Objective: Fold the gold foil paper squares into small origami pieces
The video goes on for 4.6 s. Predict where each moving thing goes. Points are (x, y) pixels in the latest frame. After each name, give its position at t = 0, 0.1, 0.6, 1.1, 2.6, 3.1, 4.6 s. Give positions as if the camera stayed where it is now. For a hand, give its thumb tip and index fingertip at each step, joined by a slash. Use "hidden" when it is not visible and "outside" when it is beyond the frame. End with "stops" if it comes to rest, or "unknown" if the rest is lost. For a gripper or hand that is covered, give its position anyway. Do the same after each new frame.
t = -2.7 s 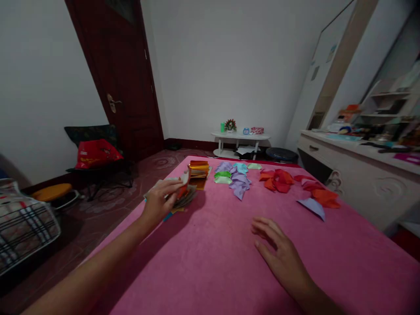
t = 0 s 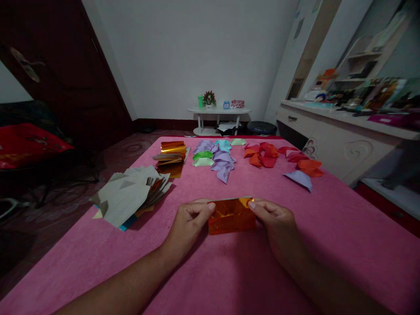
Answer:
left hand: (215, 205)/(213, 225) (216, 206)/(213, 224) (215, 207)/(215, 217) (216, 209)/(216, 213) stops
right hand: (249, 203)/(250, 214) (249, 203)/(253, 216) (249, 204)/(256, 216) (252, 204)/(255, 206) (256, 203)/(260, 210) (259, 202)/(257, 209) (260, 203)/(261, 208)

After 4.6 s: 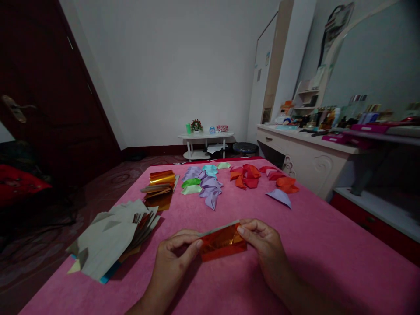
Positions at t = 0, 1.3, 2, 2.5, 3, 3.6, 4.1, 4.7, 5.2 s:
gold foil paper square with grey back: (222, 241) (226, 250) (224, 259) (224, 262) (230, 264) (234, 263) (223, 269) (220, 263) (221, 255)
left hand: (203, 242)/(204, 247) (203, 243)/(200, 251) (198, 254)/(207, 257) (204, 251)/(208, 253) (219, 248)/(219, 242) (230, 273)/(237, 253) (226, 279)/(232, 245) (218, 309)/(211, 245) (219, 287)/(223, 271)
right hand: (240, 228)/(243, 233) (238, 228)/(243, 234) (231, 235)/(235, 235) (235, 239)/(234, 239) (234, 239)/(233, 239) (235, 238)/(234, 238) (212, 270)/(214, 229) (241, 287)/(233, 246) (236, 276)/(223, 253)

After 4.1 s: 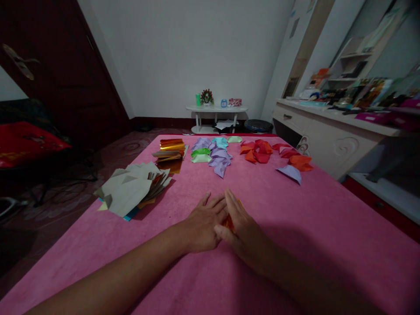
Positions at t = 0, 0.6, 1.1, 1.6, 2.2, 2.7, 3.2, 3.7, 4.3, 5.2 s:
gold foil paper square with grey back: (229, 223) (227, 219) (228, 213) (227, 214) (228, 211) (226, 201) (232, 210) (231, 205) (229, 214) (218, 206)
left hand: (231, 231)/(239, 207) (223, 249)/(220, 205) (225, 235)/(230, 225) (219, 229)/(222, 230) (227, 220)/(223, 205) (216, 203)/(202, 183) (228, 221)/(226, 202) (212, 200)/(212, 185) (220, 213)/(218, 196) (206, 196)/(207, 208)
right hand: (220, 222)/(224, 192) (244, 238)/(240, 208) (241, 230)/(230, 212) (248, 214)/(238, 216) (244, 202)/(250, 215) (242, 204)/(241, 197) (237, 213)/(233, 204) (246, 203)/(241, 198) (242, 208)/(237, 204) (248, 207)/(245, 197)

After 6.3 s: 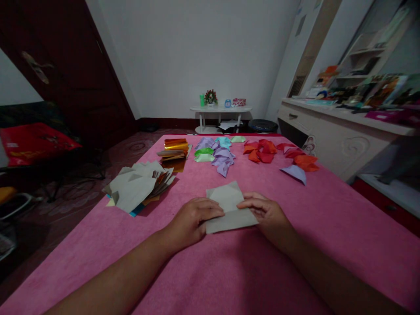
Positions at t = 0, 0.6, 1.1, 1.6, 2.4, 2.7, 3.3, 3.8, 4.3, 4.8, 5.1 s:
gold foil paper square with grey back: (229, 208) (227, 207) (227, 207) (228, 198) (225, 196) (225, 197) (228, 199) (228, 203) stops
left hand: (217, 224)/(231, 215) (221, 218)/(218, 227) (220, 221)/(221, 212) (219, 208)/(224, 206) (218, 207)/(218, 209) (219, 209)/(217, 209) (220, 209)/(218, 211) (217, 208)/(214, 202) (213, 209)/(222, 202) (229, 220)/(226, 220) (225, 228)/(230, 214)
right hand: (241, 212)/(238, 209) (244, 214)/(246, 228) (241, 215)/(243, 218) (246, 206)/(242, 205) (246, 205)/(247, 211) (243, 204)/(246, 208) (244, 202)/(251, 211) (243, 203)/(251, 207) (245, 210)/(242, 208) stops

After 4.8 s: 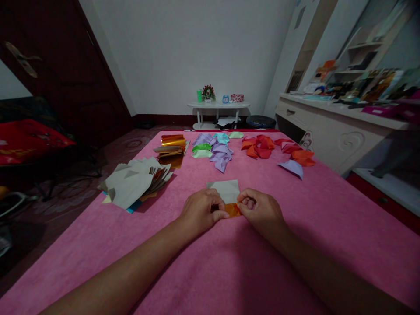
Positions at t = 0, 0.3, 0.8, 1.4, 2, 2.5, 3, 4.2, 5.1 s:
gold foil paper square with grey back: (226, 199) (225, 200) (223, 199) (222, 199) (220, 193) (225, 201) (231, 204) (226, 201) (225, 208)
left hand: (228, 215)/(224, 214) (223, 222)/(229, 208) (223, 223)/(225, 208) (220, 228)/(222, 214) (220, 216)/(220, 215) (212, 194)/(212, 201) (202, 181)/(201, 183) (213, 192)/(210, 177) (221, 207)/(220, 192)
right hand: (242, 205)/(239, 204) (244, 203)/(240, 203) (224, 254)/(229, 208) (242, 227)/(234, 205) (231, 208)/(221, 209) (240, 194)/(239, 203) (242, 188)/(241, 195) (239, 196)/(233, 189) (232, 207)/(228, 191)

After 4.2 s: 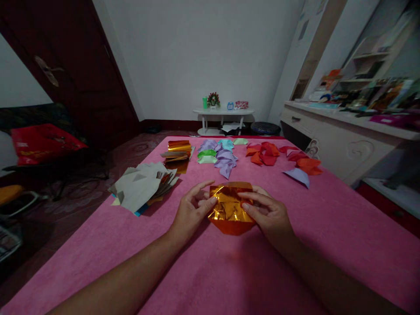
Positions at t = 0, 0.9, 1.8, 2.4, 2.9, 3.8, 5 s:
left hand: (218, 199)/(215, 184) (225, 214)/(225, 199) (225, 210)/(229, 206) (227, 213)/(235, 210) (225, 213)/(231, 214) (223, 209)/(225, 215) (217, 205)/(218, 212)
right hand: (244, 204)/(238, 197) (236, 214)/(233, 198) (241, 209)/(237, 207) (239, 212)/(234, 210) (242, 208)/(240, 204) (248, 201)/(251, 202) (253, 197)/(255, 197)

